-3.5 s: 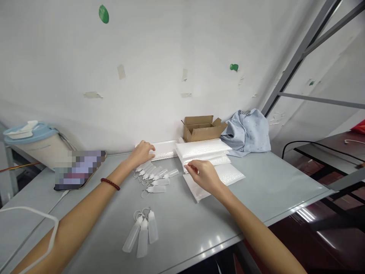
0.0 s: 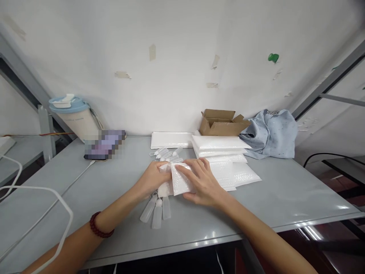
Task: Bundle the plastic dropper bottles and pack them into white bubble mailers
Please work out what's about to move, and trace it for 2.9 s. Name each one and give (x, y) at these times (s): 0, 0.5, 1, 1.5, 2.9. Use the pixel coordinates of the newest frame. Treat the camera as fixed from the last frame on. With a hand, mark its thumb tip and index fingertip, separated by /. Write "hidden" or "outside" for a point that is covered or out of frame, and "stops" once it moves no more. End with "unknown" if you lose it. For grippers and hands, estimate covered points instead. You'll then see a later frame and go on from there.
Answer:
white bubble mailer: (197, 177) (195, 178) (209, 167) (209, 170) (203, 172)
bunch of plastic dropper bottles: (162, 211) (162, 211) (162, 211) (162, 211) (172, 168)
left hand: (177, 176)/(175, 175) (172, 171)/(169, 176) (164, 187)/(165, 186) (164, 189)/(171, 187) (171, 163)/(171, 162)
right hand: (183, 190)/(177, 167) (185, 188)/(174, 171) (201, 170)/(194, 161) (197, 174)/(191, 164) (194, 177)/(186, 164)

